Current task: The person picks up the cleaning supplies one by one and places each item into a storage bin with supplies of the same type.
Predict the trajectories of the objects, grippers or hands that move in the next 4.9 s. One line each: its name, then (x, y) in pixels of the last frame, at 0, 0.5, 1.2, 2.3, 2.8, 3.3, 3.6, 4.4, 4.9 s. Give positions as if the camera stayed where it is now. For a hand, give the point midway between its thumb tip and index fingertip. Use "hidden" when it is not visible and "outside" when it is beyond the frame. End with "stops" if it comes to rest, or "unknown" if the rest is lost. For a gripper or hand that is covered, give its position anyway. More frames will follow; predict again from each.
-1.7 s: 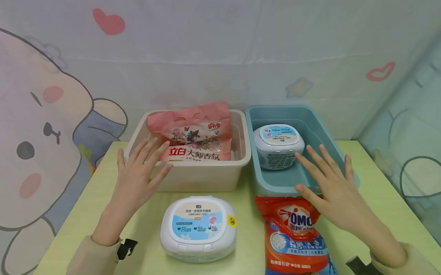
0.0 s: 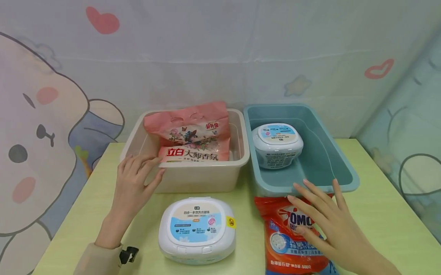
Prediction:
right hand: (285, 208) (286, 220) (284, 232) (281, 243) (278, 252) (274, 257) stops

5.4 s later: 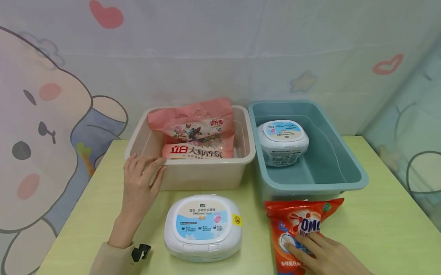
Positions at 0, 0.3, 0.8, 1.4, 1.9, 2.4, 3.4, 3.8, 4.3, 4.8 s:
red OMO detergent bag: (302, 238) (302, 240) (305, 243) (312, 245) (319, 243) (323, 232) (317, 208) (314, 191) (294, 170) (277, 151)
right hand: (282, 259) (283, 265) (287, 267) (296, 272) (306, 273) (311, 271) (315, 257) (315, 241) unknown

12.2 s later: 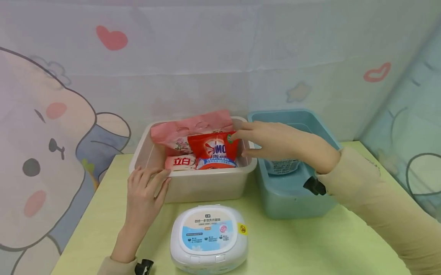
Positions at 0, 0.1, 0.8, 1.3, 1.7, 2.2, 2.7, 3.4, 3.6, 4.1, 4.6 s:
left hand: (172, 174) (172, 174) (172, 172) (173, 172) (172, 173) (174, 176) (179, 179) (188, 183) (193, 186) (206, 197) (215, 208)
right hand: (235, 150) (240, 150) (256, 152) (271, 157) (279, 162) (297, 163) (327, 161) (345, 160) (351, 159) stops

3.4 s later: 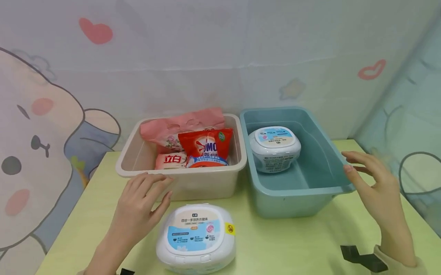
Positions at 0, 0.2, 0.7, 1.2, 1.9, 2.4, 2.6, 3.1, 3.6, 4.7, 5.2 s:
white laundry pod tub with yellow sticker: (196, 237) (196, 237) (196, 237) (196, 237) (196, 237) (196, 237) (196, 237) (197, 238) (197, 238) (199, 234) (204, 229)
left hand: (174, 183) (179, 186) (193, 197) (202, 209) (209, 219) (212, 231) (213, 234) (214, 236) (215, 236) (216, 231) (221, 227)
right hand: (336, 160) (342, 158) (345, 160) (342, 161) (338, 164) stops

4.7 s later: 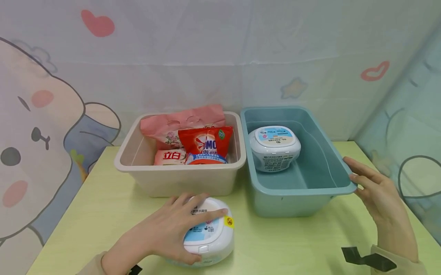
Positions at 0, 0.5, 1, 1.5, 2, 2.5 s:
white laundry pod tub with yellow sticker: (196, 231) (201, 227) (206, 219) (212, 210) (221, 200) (243, 189)
left hand: (213, 229) (219, 224) (224, 218) (229, 207) (241, 198) (261, 187)

